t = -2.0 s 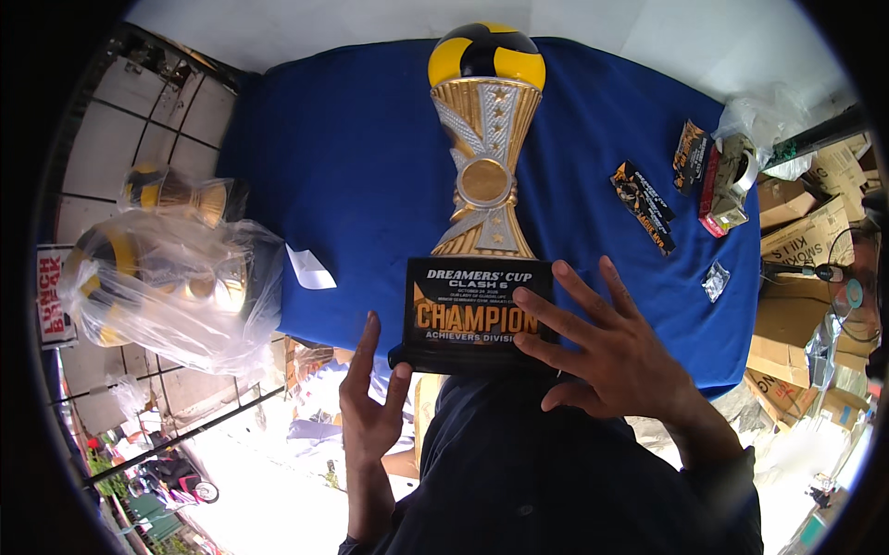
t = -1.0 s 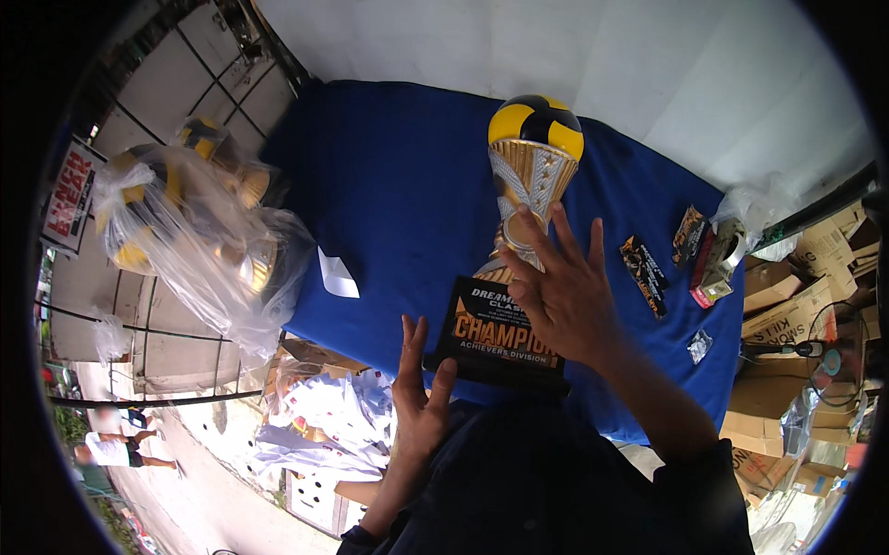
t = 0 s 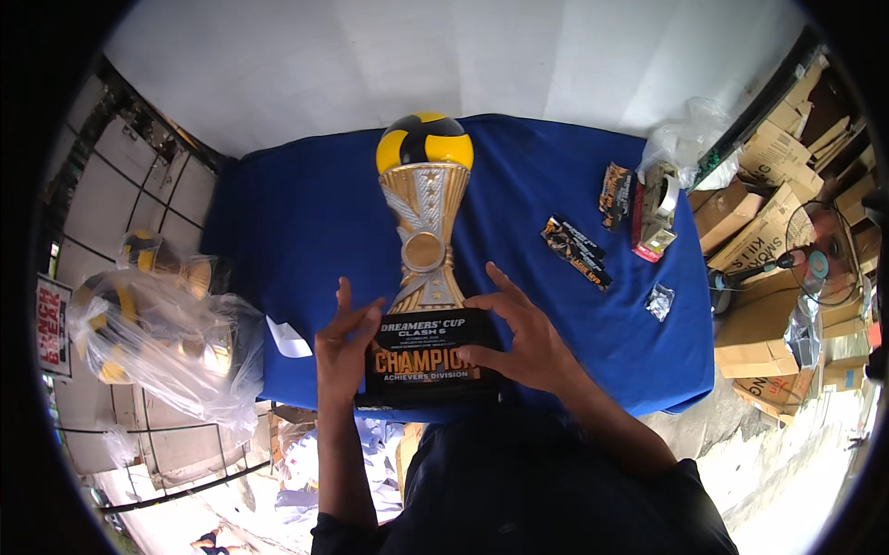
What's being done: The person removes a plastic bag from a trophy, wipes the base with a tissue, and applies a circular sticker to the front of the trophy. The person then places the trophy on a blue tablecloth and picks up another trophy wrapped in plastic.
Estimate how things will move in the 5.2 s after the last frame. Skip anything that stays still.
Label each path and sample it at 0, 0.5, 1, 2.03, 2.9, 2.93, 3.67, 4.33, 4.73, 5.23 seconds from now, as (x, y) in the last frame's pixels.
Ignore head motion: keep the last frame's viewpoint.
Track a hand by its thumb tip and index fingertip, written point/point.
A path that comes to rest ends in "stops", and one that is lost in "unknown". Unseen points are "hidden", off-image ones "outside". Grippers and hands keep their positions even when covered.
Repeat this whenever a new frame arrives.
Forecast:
round black emblem sticker: hidden hidden hidden hidden hidden hidden (603, 259) (609, 248) (549, 296) (443, 334)
round black emblem sticker: hidden hidden (545, 261) (563, 266) (587, 268) (587, 266) stops
left hand: (376, 316)/(371, 297) (326, 348)/(314, 330) (362, 366)/(339, 351) (375, 368)/(346, 350) (381, 380)/(355, 356) (382, 380)/(356, 356) (388, 373)/(361, 355) (383, 370)/(357, 352) (327, 377)/(312, 352) (421, 341)/(420, 320)
right hand: (467, 340)/(469, 309) (584, 270)/(590, 256) (559, 250)/(561, 235) (569, 263)/(572, 245) (599, 267)/(606, 263) (599, 265)/(607, 261) (602, 251)/(611, 257) (617, 244)/(623, 237) (559, 283)/(552, 269) (470, 320)/(455, 296)

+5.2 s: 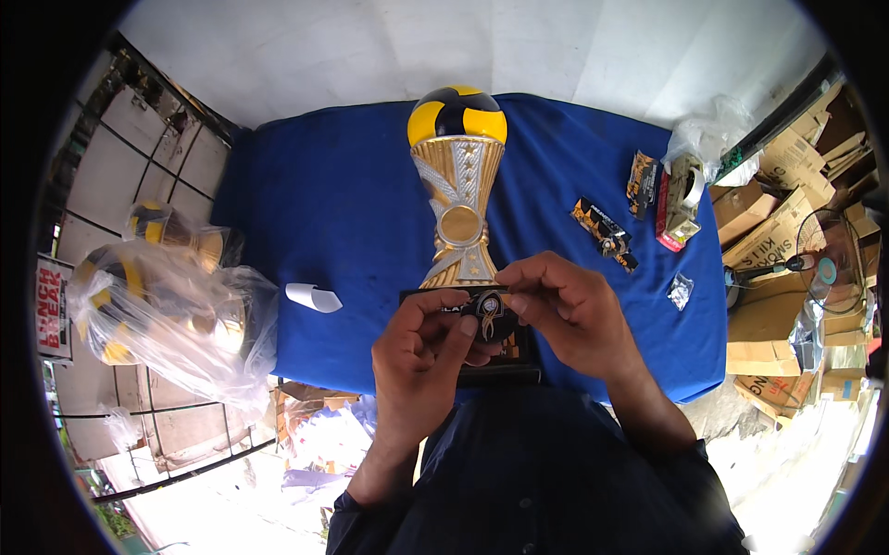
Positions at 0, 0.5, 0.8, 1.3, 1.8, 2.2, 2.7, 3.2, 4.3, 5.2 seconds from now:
round black emblem sticker: (486, 311) (484, 317) (479, 329) (481, 308) (479, 314) (489, 319) (494, 332) (459, 232) stops
left hand: (463, 317)/(460, 295) (442, 320)/(449, 297) (442, 312)/(449, 292) (456, 315)/(444, 283) (458, 309)/(449, 281) (468, 315)/(468, 316) (467, 317)/(467, 320) (421, 234)/(414, 236) (446, 250)/(449, 226) (445, 251)/(448, 227)
right hand: (515, 297)/(501, 272) (512, 304)/(500, 275) (503, 336)/(486, 295) (501, 330)/(503, 285) (504, 331)/(505, 293) (506, 330)/(504, 291) (517, 320)/(515, 285) (473, 225)/(486, 230) (477, 241)/(479, 221) (473, 244)/(489, 209)

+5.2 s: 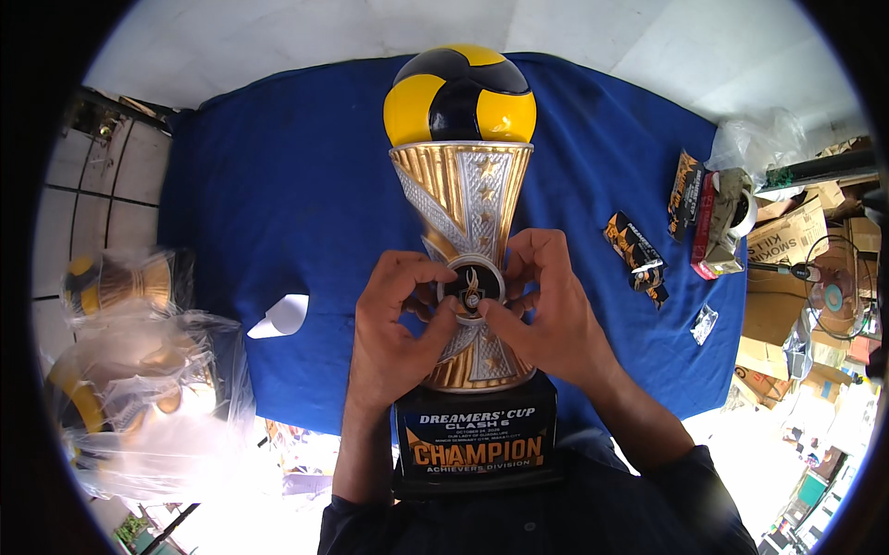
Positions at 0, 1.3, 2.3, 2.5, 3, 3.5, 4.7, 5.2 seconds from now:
round black emblem sticker: (472, 289) hidden (571, 491) (570, 497) (559, 483) (554, 475) (519, 493) (536, 483)
left hand: (446, 306)/(451, 276) (530, 509)/(520, 455) (537, 498)/(563, 500) (544, 505)/(569, 508) (534, 502)/(553, 494) (532, 497)/(544, 490) (479, 473)/(495, 451) (514, 485)/(502, 449)
right hand: (486, 302)/(509, 249) (515, 502)/(526, 466) (559, 516)/(561, 510) (562, 516)/(561, 512) (553, 497)/(557, 498) (550, 490)/(564, 490) (539, 497)/(532, 492) (564, 477)/(549, 469)

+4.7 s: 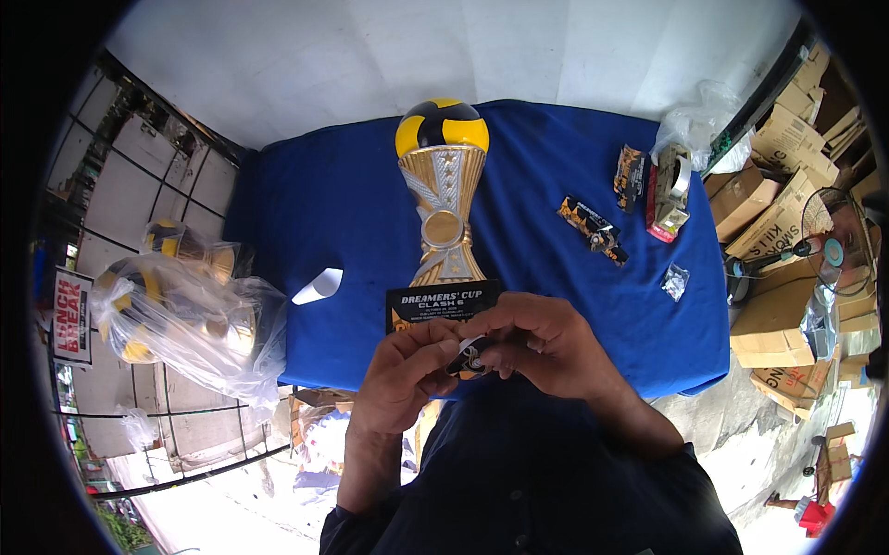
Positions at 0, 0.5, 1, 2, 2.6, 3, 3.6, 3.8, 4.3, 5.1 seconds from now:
round black emblem sticker: (469, 355) (480, 339) (486, 336) (482, 324) (488, 332) (495, 336) (498, 347) (493, 348) (499, 354) (498, 357)
left hand: (438, 334)/(455, 328) (466, 348)/(452, 307) (470, 346)/(462, 316) (458, 329)/(450, 306) (465, 346)/(458, 307) (468, 347)/(468, 318) (468, 356)/(473, 325) (466, 357)/(469, 325) (468, 365)/(472, 335) (479, 363)/(487, 339)
right hand: (483, 353)/(468, 325) (500, 328)/(482, 311) (500, 334)/(496, 329) (499, 312)/(497, 316) (503, 337)/(501, 315) (502, 344)/(501, 316) (512, 355)/(503, 335) (510, 359)/(502, 341) (507, 369)/(498, 340) (507, 356)/(503, 338)

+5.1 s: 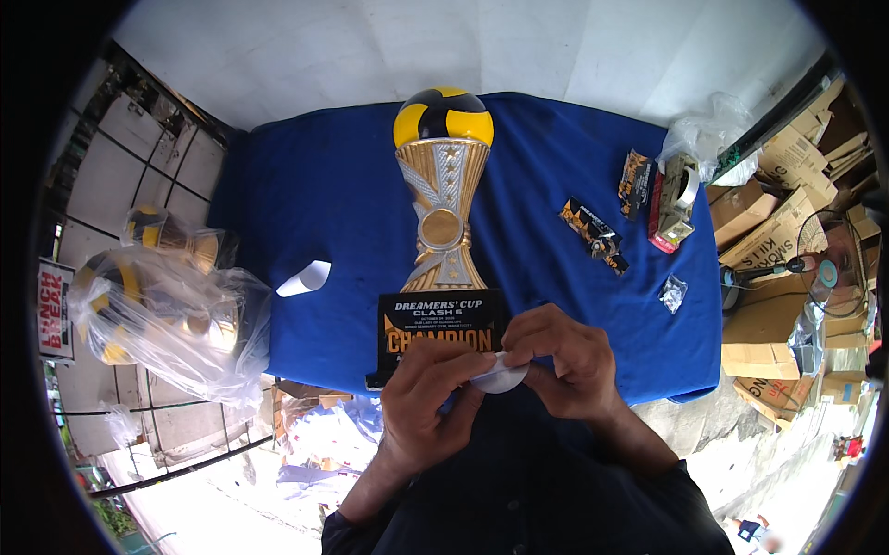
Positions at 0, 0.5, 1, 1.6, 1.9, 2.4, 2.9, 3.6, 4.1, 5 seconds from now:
round black emblem sticker: (499, 375) (496, 381) (494, 368) (447, 242) stops
left hand: (477, 378)/(489, 357) (480, 384)/(485, 370) (474, 380)/(469, 365) (423, 239)/(417, 236) (429, 241)/(421, 237) (431, 252)/(428, 239) (436, 256)/(431, 238) stops
right hand: (507, 372)/(506, 357) (513, 377)/(518, 368) (507, 371)/(518, 356) (456, 237)/(463, 244) (457, 241)/(472, 248) (457, 242)/(476, 247) (460, 247)/(460, 230) stops

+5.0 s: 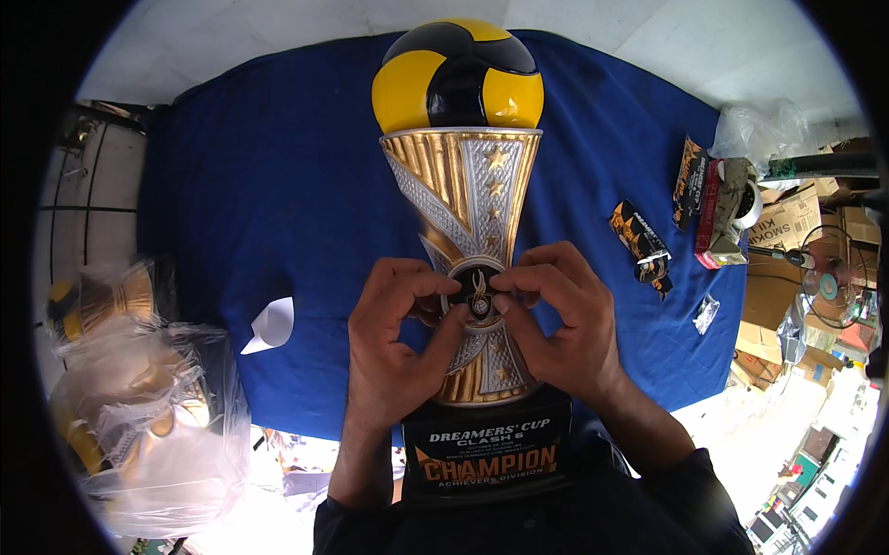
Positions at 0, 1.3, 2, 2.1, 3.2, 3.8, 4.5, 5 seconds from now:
left hand: (457, 311)/(453, 285) (460, 315)/(458, 287) (454, 324)/(465, 296) (455, 323)/(465, 295) (458, 312)/(464, 280) (456, 311)/(462, 278) (466, 312)/(456, 278) (460, 308)/(433, 261)
right hand: (500, 301)/(500, 279) (496, 309)/(498, 284) (501, 313)/(499, 293) (501, 313)/(499, 292) (507, 309)/(500, 286) (522, 314)/(502, 282) (500, 330)/(497, 279) (490, 322)/(478, 273)

